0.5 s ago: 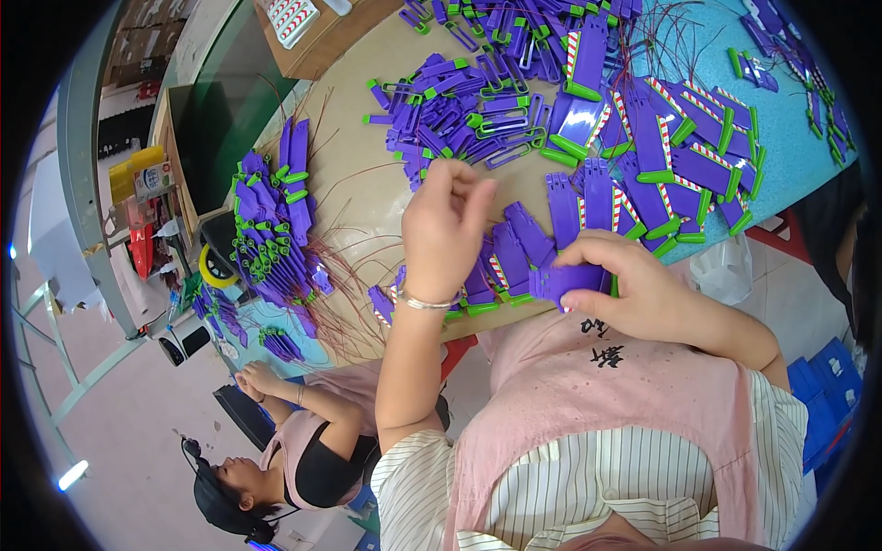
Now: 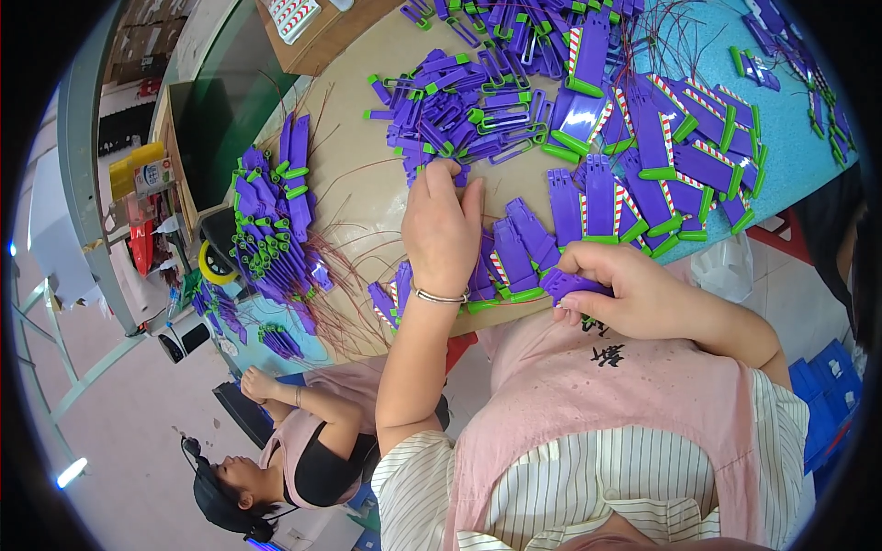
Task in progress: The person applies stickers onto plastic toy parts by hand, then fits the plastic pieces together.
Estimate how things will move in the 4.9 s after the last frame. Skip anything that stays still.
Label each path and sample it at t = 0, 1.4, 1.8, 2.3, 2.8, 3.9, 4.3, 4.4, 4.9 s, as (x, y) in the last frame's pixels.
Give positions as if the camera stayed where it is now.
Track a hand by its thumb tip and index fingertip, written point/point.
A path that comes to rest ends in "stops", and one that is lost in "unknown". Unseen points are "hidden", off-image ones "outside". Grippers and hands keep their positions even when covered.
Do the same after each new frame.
purple wing panel with green tip and striped sticker: (576, 287) (510, 262) stops
purple wing panel with green tip and striped sticker: (565, 207) (565, 207) (569, 204) (569, 218) (568, 237) (506, 276) (500, 265) (510, 270) (533, 262)
left hand: (471, 185)/(455, 170) (481, 229)/(482, 227) (479, 161)/(478, 147) (527, 247)/(526, 233) (513, 235)/(485, 188) (516, 270)/(507, 274) (405, 193)/(396, 194) (423, 188)/(402, 178) (491, 260)/(488, 231)
right hand: (567, 303)/(567, 289) (567, 249)/(578, 197) (564, 248)/(554, 199) (557, 225)/(539, 176) (568, 222)/(560, 243) (519, 283)/(490, 203) (514, 286)/(495, 248) (517, 286)/(503, 251) (527, 279)/(522, 272)

